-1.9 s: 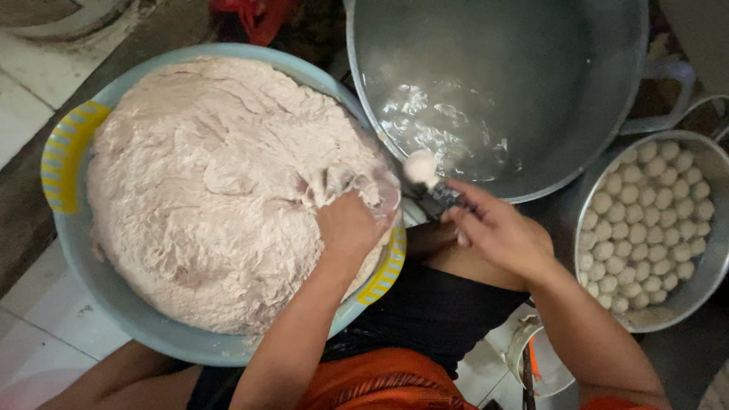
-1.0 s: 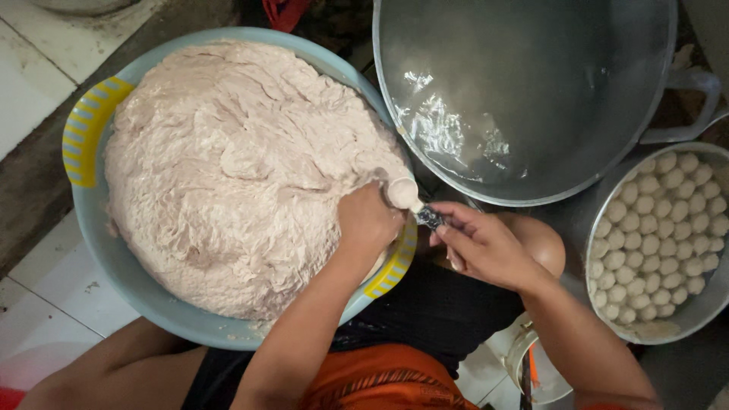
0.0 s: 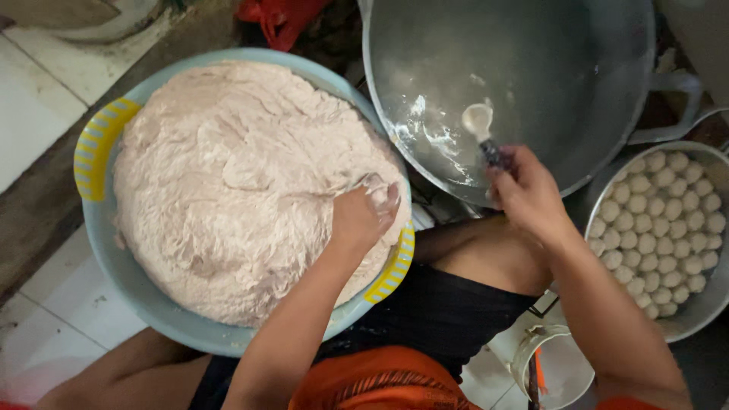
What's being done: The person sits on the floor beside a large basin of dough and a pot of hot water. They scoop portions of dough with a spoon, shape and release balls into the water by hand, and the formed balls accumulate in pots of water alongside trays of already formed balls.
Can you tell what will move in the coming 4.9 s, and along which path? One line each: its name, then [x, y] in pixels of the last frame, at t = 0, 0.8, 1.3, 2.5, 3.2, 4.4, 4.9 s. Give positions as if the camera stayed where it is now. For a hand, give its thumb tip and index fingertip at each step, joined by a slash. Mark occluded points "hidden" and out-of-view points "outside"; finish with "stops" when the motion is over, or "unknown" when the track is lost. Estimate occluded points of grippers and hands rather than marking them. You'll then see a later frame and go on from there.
white scoop spoon with black handle: [487, 145] [467, 171] [424, 203] [500, 112] [415, 202] [412, 191] [468, 108]
left hand: [397, 188]/[383, 195] [409, 198]/[377, 202] [404, 205]/[389, 196] [397, 187]/[377, 197] [395, 199]/[382, 189] [350, 163]/[330, 173] [358, 95]/[315, 107]
right hand: [495, 170]/[493, 158] [475, 194]/[477, 160] [438, 228]/[430, 197] [482, 135]/[505, 110] [434, 224]/[421, 201] [431, 209]/[416, 187] [468, 126]/[471, 97]

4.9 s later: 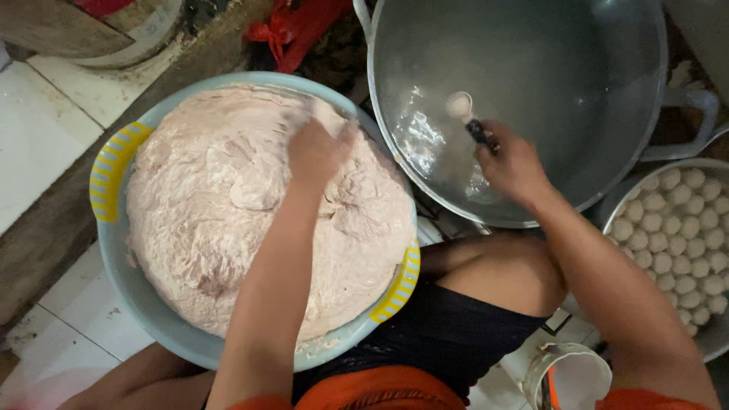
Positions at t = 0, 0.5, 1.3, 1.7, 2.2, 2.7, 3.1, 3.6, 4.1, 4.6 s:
white scoop spoon with black handle: [474, 126] [436, 169] [458, 131] [416, 192] [445, 142] [416, 196] [409, 192] [426, 142] [433, 106] [400, 197]
left hand: [364, 116]/[322, 127] [384, 178]/[369, 180] [400, 178]/[378, 186] [396, 190]/[381, 183] [404, 192]/[377, 190] [393, 196]/[379, 189] [380, 201]/[368, 198] [383, 190]/[350, 175] [381, 173]/[368, 183] [385, 194]/[376, 183]
right hand: [474, 145]/[477, 115] [456, 191]/[450, 177] [466, 148]/[466, 121] [432, 212]/[420, 186] [454, 165]/[451, 136] [429, 218]/[417, 190] [428, 209]/[412, 189] [440, 155]/[423, 143] [442, 123]/[443, 98] [420, 216]/[410, 191]

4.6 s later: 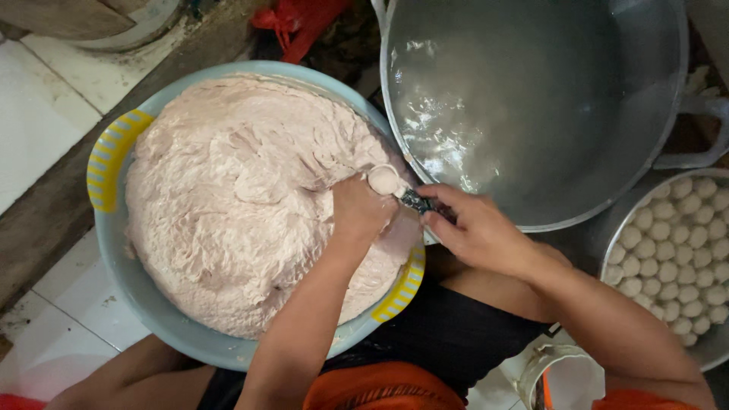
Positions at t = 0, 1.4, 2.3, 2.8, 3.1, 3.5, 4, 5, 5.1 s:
white scoop spoon with black handle: [409, 197] [444, 136] [438, 153] [424, 188] [407, 209] [461, 108] [471, 87] [431, 174] [458, 144]
left hand: [392, 193]/[383, 180] [406, 192]/[382, 192] [401, 199]/[370, 214] [399, 207]/[399, 188] [395, 205]/[385, 194] [420, 231]/[361, 203] [396, 179]/[353, 181] [405, 185]/[376, 188] [407, 185]/[377, 196]
right hand: [429, 218]/[419, 191] [455, 157]/[450, 127] [454, 177]/[444, 148] [443, 205]/[435, 178] [425, 230]/[412, 205] [464, 132]/[461, 103] [478, 105]/[483, 79] [452, 195]/[441, 171] [467, 165]/[464, 134]

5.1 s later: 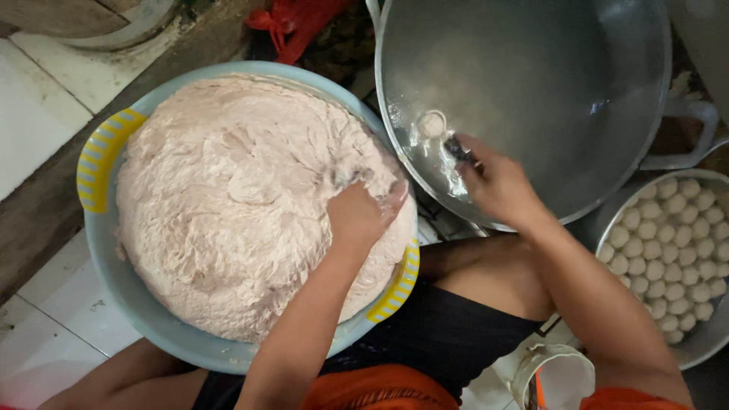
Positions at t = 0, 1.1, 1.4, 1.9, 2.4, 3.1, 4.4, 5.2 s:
white scoop spoon with black handle: [451, 145] [472, 141] [422, 200] [446, 168] [504, 122] [450, 170] [414, 203] [464, 120]
left hand: [401, 185]/[371, 196] [406, 193]/[377, 203] [395, 204]/[394, 192] [360, 188]/[340, 211] [187, 86]/[171, 107] [386, 187]/[372, 188] [393, 201]/[388, 199] [392, 192]/[380, 197]
right hand: [460, 165]/[457, 135] [481, 161]/[480, 132] [438, 221]/[432, 191] [456, 190]/[448, 158] [498, 135]/[505, 108] [465, 194]/[458, 173] [426, 221]/[418, 190] [468, 139]/[471, 116]

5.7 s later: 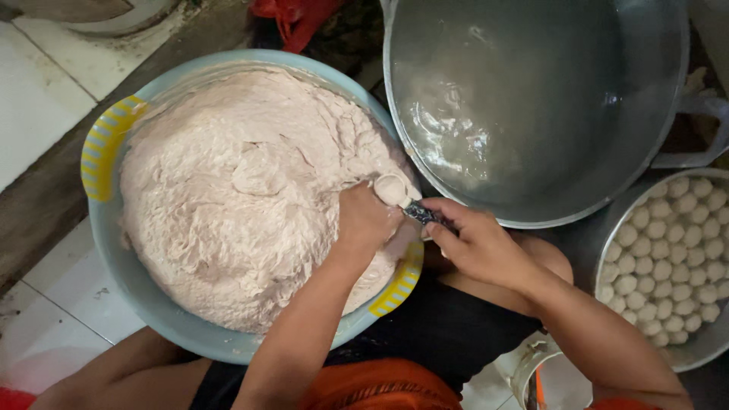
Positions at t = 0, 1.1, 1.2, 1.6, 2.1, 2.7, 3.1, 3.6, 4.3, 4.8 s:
white scoop spoon with black handle: [413, 210] [471, 123] [451, 168] [420, 220] [506, 172] [432, 221] [504, 153] [515, 160] [467, 203] [448, 213]
left hand: [397, 201]/[391, 194] [398, 192]/[386, 193] [397, 192]/[385, 189] [401, 209]/[390, 201] [404, 202]/[386, 204] [408, 215]/[391, 203] [407, 211]/[374, 180] [412, 199]/[394, 195] [417, 207]/[385, 209] [415, 210]/[404, 208]
right hand: [430, 225]/[421, 202] [476, 151]/[479, 134] [466, 186]/[461, 171] [438, 239]/[427, 218] [515, 197]/[517, 169] [446, 242]/[433, 219] [506, 171]/[508, 141] [517, 186]/[520, 165] [482, 225]/[473, 198] [466, 233]/[459, 204]

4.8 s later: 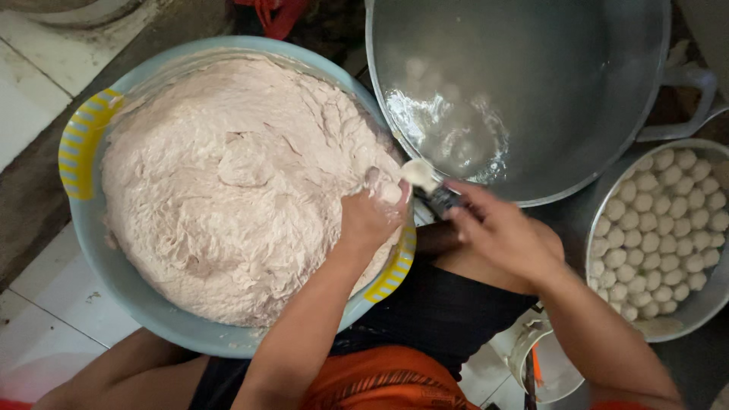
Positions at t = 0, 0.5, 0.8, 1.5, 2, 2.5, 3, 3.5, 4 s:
white scoop spoon with black handle: [439, 195] [450, 182] [491, 137] [426, 207] [487, 165] [429, 206] [448, 178] [489, 120] [436, 198]
left hand: [406, 194]/[395, 193] [407, 217]/[376, 221] [399, 199]/[365, 212] [405, 202]/[392, 191] [409, 193]/[380, 191] [407, 202]/[397, 199] [380, 199]/[340, 200] [392, 200]/[379, 193] [411, 198]/[400, 192]
right hand: [458, 214]/[450, 185] [463, 203]/[452, 181] [505, 159]/[507, 132] [442, 229]/[435, 201] [496, 186]/[496, 157] [443, 228]/[436, 197] [463, 191]/[450, 172] [493, 142]/[504, 115] [449, 225]/[442, 197]

